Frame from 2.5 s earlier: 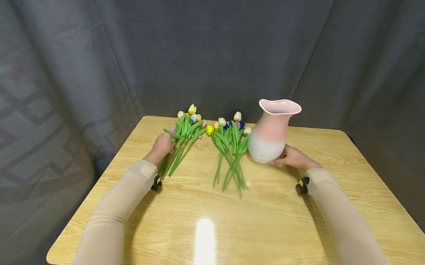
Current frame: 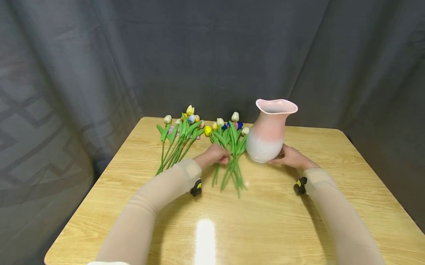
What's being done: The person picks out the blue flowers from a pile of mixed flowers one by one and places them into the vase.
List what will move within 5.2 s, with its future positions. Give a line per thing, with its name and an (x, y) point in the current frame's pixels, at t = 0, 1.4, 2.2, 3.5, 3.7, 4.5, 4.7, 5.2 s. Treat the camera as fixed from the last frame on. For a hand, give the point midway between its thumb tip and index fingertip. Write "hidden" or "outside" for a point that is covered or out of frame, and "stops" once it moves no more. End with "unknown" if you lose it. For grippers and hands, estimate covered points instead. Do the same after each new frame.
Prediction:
white tulip: (226, 151) (168, 133) (167, 145) stops
white tulip: (234, 148) (234, 148) (234, 148) (234, 148) (234, 148) (233, 148) (232, 142) (201, 103)
left hand: (232, 155) (170, 129) (171, 142) (235, 148) (237, 155) (237, 157) (234, 150) (201, 118)

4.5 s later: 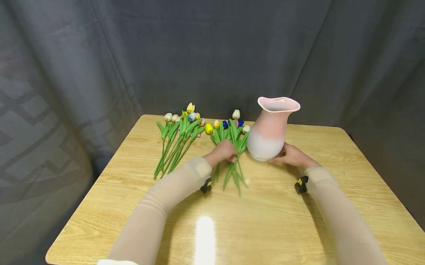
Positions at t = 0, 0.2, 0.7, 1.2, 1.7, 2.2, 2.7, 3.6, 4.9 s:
white tulip: (234, 146) (233, 140) (202, 101) (165, 105) (168, 136) stops
left hand: (238, 155) (235, 148) (202, 116) (167, 117) (169, 138) (171, 141) (176, 136) (233, 150) (237, 151)

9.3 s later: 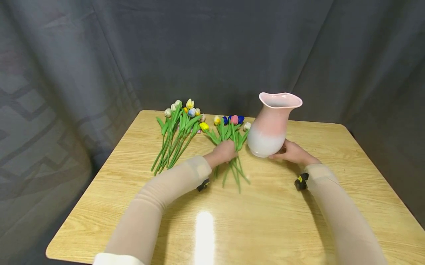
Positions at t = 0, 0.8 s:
white tulip: (233, 149) (195, 96)
left hand: (237, 157) (201, 102)

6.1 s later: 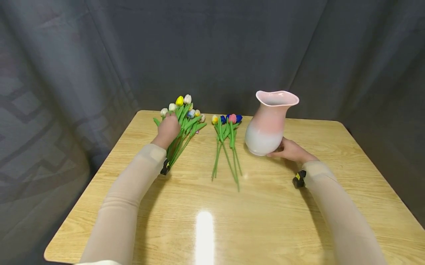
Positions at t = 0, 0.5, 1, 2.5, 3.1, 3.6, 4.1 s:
yellow and white tulip: (223, 144) (223, 144) (223, 144) (178, 105) (174, 124) stops
left hand: (178, 120) (218, 131) (227, 151) (181, 103) (175, 120) stops

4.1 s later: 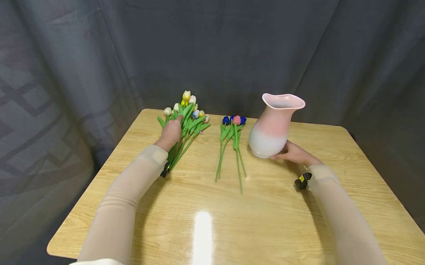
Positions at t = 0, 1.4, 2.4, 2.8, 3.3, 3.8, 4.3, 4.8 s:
dark blue tulip: (228, 141) (228, 141) (228, 141) (227, 141) (227, 141) (225, 140) (222, 135) (220, 128)
left hand: (181, 122) (184, 117) (231, 145) (228, 148) (225, 152) (225, 145) (223, 138) (218, 130)

